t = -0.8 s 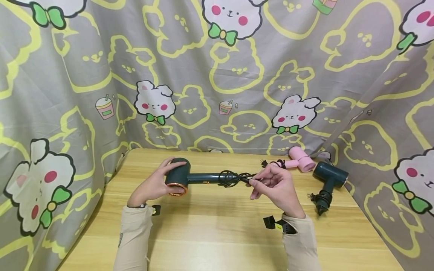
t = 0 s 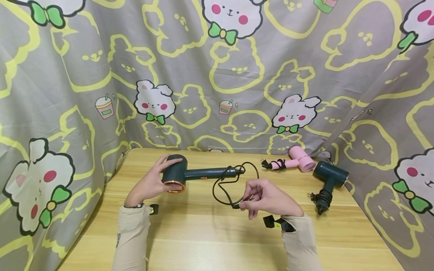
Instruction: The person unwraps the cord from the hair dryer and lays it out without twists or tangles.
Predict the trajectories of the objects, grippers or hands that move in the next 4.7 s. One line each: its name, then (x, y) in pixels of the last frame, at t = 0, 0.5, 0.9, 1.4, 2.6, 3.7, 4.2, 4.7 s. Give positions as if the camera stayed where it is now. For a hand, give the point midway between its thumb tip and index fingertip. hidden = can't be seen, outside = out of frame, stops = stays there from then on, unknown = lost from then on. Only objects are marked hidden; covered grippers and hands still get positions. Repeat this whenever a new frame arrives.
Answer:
dark green hair dryer with copper ring: (189, 175) (189, 174) (190, 174) (192, 177) (195, 183) (185, 173) (182, 170) (183, 169)
left hand: (181, 175) (181, 175) (182, 175) (185, 177) (188, 182) (177, 174) (173, 171) (175, 171)
right hand: (244, 205) (239, 208) (238, 201) (242, 186) (259, 168) (258, 170) (249, 181) (238, 199)

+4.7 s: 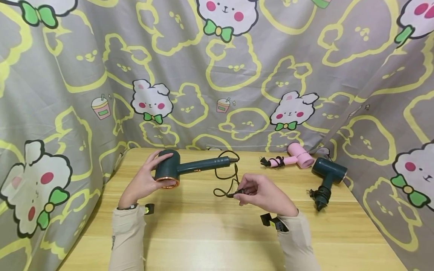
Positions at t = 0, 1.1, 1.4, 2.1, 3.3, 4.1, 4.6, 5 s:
dark green hair dryer with copper ring: (181, 169) (192, 180) (193, 184) (189, 181) (175, 172) (175, 169) (175, 167) (176, 165)
left hand: (173, 170) (184, 179) (185, 183) (182, 181) (167, 171) (167, 167) (167, 165) (168, 162)
right hand: (237, 197) (235, 174) (246, 164) (275, 162) (305, 188) (209, 261) (240, 226) (277, 226)

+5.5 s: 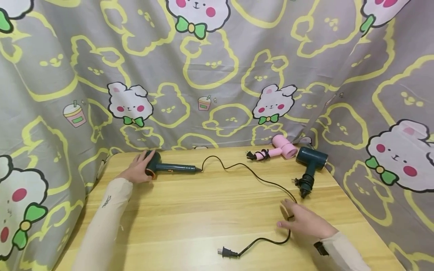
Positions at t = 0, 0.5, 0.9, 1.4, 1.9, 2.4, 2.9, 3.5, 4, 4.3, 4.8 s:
plain dark teal hair dryer: (311, 168) (311, 168) (312, 169) (311, 174) (305, 180) (295, 177) (293, 175) (273, 163) (242, 161) (223, 160) (205, 163)
left hand: (154, 163) (183, 143) (231, 149) (257, 157) (268, 160) (277, 160) (278, 161) (254, 151) (221, 152) (203, 157) (188, 170)
right hand: (281, 212) (318, 181) (311, 182) (312, 193) (324, 208) (327, 204) (330, 196) (312, 175) (276, 165) (259, 160) (241, 161)

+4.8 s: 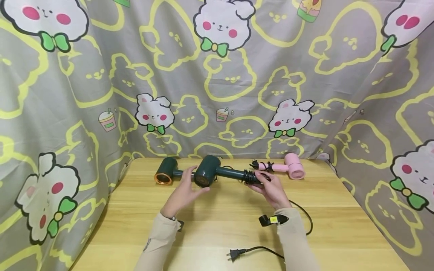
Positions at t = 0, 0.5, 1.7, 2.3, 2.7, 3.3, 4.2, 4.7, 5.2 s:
plain dark teal hair dryer: (220, 172) (207, 186) (203, 188) (205, 191) (207, 192) (208, 194) (204, 191) (200, 189) (198, 188)
left hand: (203, 177) (198, 187) (198, 195) (201, 197) (203, 199) (204, 200) (200, 197) (196, 195) (194, 194)
right hand: (255, 173) (243, 179) (243, 177) (239, 184) (243, 186) (247, 183) (246, 178) (244, 182) (240, 194)

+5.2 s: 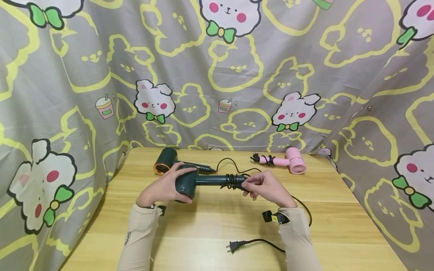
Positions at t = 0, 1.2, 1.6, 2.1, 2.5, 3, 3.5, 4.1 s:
right hand: (242, 188) (241, 202) (244, 194) (251, 186) (254, 176) (258, 170) (258, 166) (253, 169)

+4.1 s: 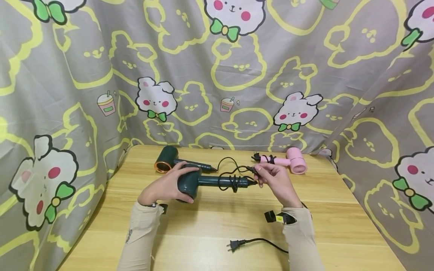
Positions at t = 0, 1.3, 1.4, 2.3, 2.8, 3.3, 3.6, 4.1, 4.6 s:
right hand: (255, 168) (244, 189) (244, 191) (243, 193) (249, 183) (254, 174) (256, 169) (258, 166) (257, 166)

